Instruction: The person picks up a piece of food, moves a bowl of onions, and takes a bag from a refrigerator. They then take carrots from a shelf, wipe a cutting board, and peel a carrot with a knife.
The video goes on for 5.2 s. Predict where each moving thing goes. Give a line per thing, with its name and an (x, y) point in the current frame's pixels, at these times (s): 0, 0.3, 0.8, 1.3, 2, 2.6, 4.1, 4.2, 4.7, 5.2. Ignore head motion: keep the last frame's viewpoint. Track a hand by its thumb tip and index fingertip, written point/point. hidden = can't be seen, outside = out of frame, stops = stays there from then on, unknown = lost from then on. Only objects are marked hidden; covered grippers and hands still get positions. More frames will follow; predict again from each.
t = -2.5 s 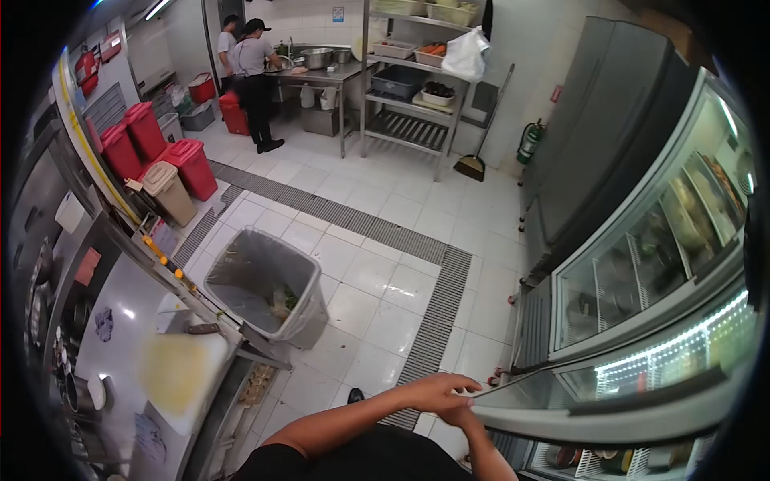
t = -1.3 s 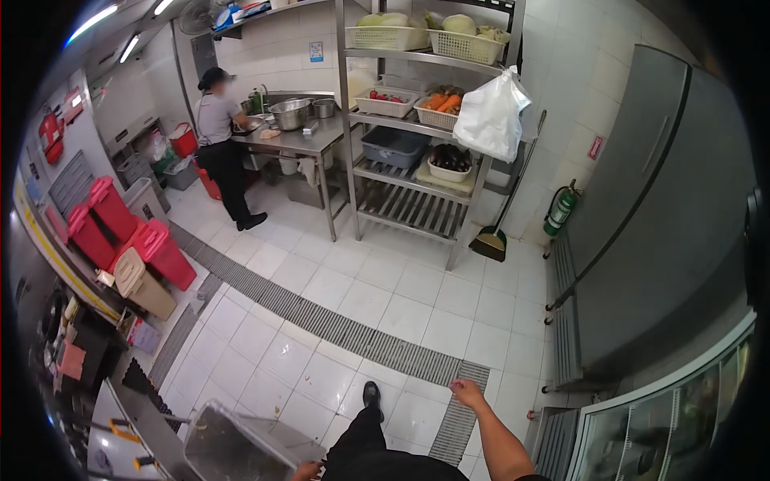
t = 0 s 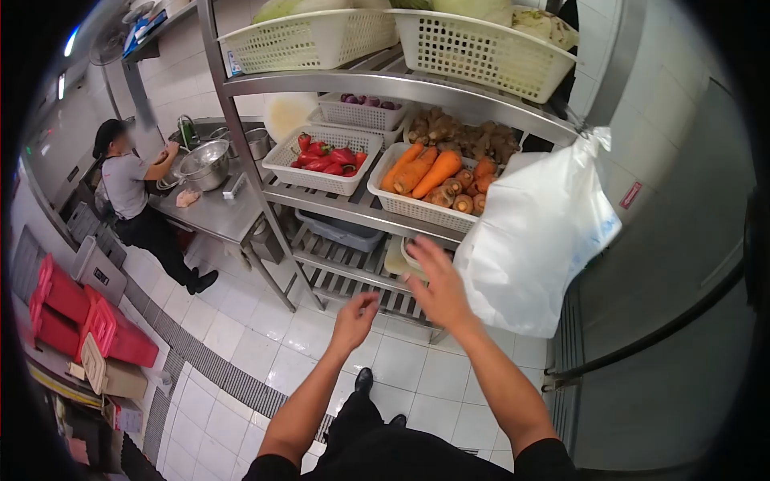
thick tapered carrot: (438, 172) (438, 172) (438, 172) (435, 167) (451, 158) (485, 167) (362, 306) (351, 352) outside hidden
long slender carrot: (415, 170) (415, 170) (415, 170) (415, 170) (411, 145) (467, 162) (336, 294) (324, 346) outside hidden
stout carrot: hidden hidden hidden hidden hidden hidden (330, 319) (324, 372) outside hidden
left hand: (376, 304)/(376, 295) (379, 205)/(372, 181) (373, 188)/(372, 176) (403, 155)/(405, 153) (419, 108)/(425, 109) (429, 147)/(431, 136) (326, 304)/(331, 293) (319, 356)/(327, 344) outside unknown
right hand: (408, 280)/(411, 253) (459, 217)/(468, 196) (456, 194)/(468, 183) (438, 149)/(452, 143) (469, 125)/(446, 129) (514, 144)/(483, 135) (353, 295)/(341, 288) (338, 344)/(327, 338) outside unknown

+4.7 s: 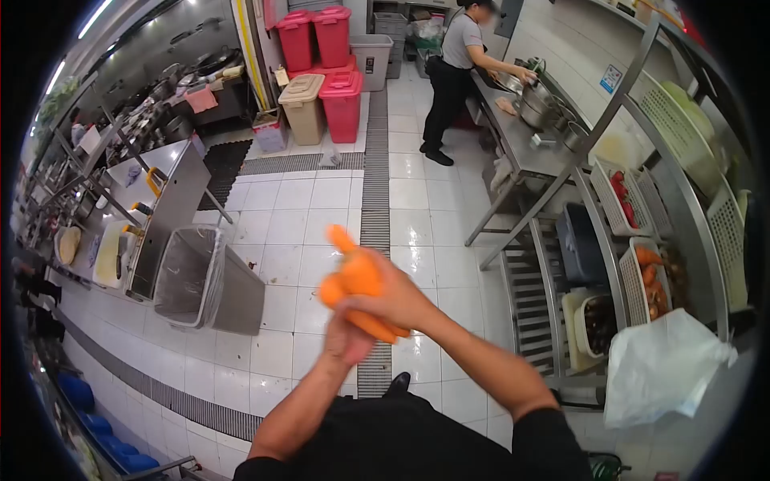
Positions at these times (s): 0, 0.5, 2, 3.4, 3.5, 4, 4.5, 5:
thick tapered carrot: (365, 283) (79, 359) (89, 293) (94, 247) stops
long slender carrot: (343, 243) (69, 342) (83, 300) (89, 252) stops
stout carrot: (340, 296) hidden (82, 311) (92, 242) stops
cleaver with dark handle: hidden (122, 248) (122, 248) (122, 248) (123, 243) (122, 277) (129, 258) (125, 240)
left hand: (343, 302)/(365, 280) (80, 371)/(84, 337) (76, 305)/(84, 303) (88, 256)/(89, 245) (90, 257)/(90, 245) (92, 250)/(91, 239) (87, 252)/(86, 244) (86, 252)/(86, 246)
right hand: (348, 302)/(355, 253) (88, 371)/(69, 343) (82, 288)/(88, 287) (103, 252)/(105, 246) (109, 261)/(110, 254) (107, 295)/(114, 299) (127, 257)/(131, 266) (131, 241)/(131, 250)

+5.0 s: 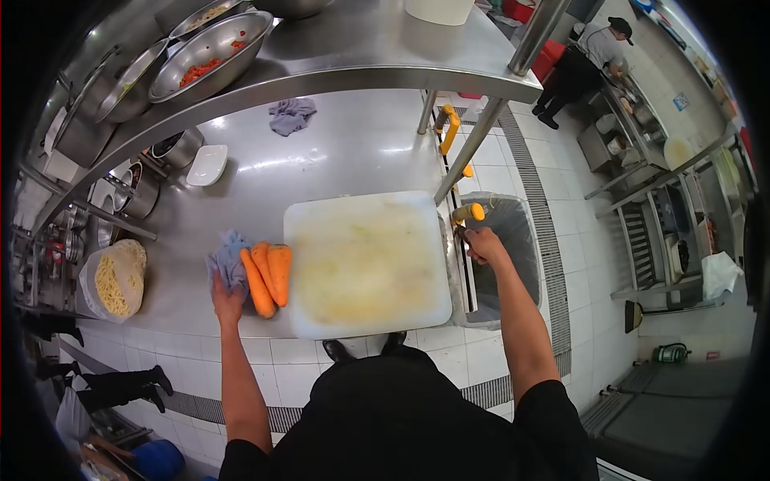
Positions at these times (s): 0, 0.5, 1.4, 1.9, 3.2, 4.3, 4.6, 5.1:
cleaver with dark handle: (462, 233) (463, 191) stops
yellow-handled chef's knife: (469, 213) (462, 210) (582, 272) (544, 297) (438, 288) (342, 256) (345, 255) (312, 200)
blue-grey cloth: (230, 261) (189, 217) (448, 238) (476, 333) (385, 220) (314, 208) (198, 217) (207, 287)
left hand: (232, 287)/(219, 273) (175, 227)/(172, 217) (457, 247)/(465, 234) (483, 331)/(481, 325) (397, 206)/(387, 199) (302, 195)/(308, 194) (176, 206)/(183, 195) (230, 257)/(222, 244)
right hand: (468, 232)/(471, 247) (464, 206)/(471, 194) (571, 318)/(571, 307) (542, 326)/(526, 329) (456, 341)/(469, 323) (356, 306)/(371, 286) (371, 313)/(386, 292) (360, 246)/(368, 217)

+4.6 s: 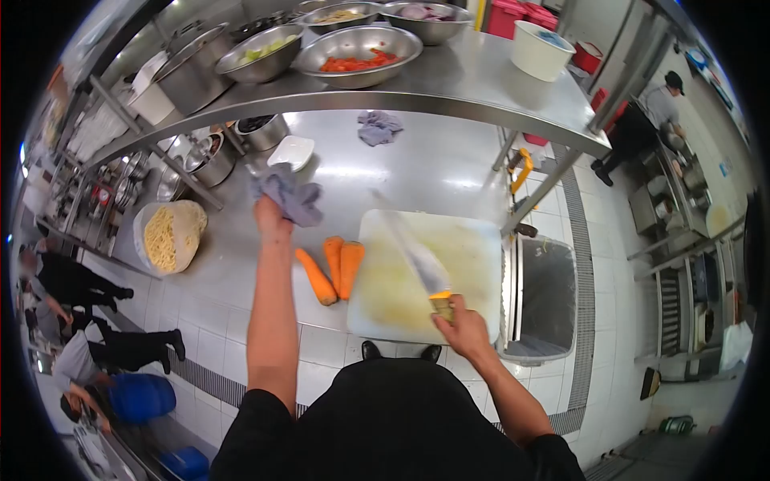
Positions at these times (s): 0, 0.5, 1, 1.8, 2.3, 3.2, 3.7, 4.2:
thick tapered carrot: (350, 266) hidden hidden (352, 257) (435, 282) (435, 283) (438, 284) (452, 263)
yellow-handled chef's knife: (421, 262) (412, 205) (393, 205) (461, 268) (471, 289) (466, 314) (446, 258) (513, 316)
blue-grey cloth: (288, 195) (274, 263) stops
carrot end slice: hidden hidden hidden hidden hidden hidden (465, 272) (544, 272)
left hand: (271, 178)/(279, 171) (318, 238)/(312, 224) (544, 317)/(546, 299) (355, 266)/(338, 247) (430, 293)/(443, 265) (444, 289)/(449, 272) (446, 288)/(449, 271) (463, 276)/(462, 242)
right hand: (436, 317)/(451, 301) (445, 253)/(454, 231) (440, 235)/(436, 226) (470, 314)/(477, 316) (472, 343)/(482, 334) (477, 364)/(486, 364) (454, 302)/(461, 300) (506, 344)/(514, 346)

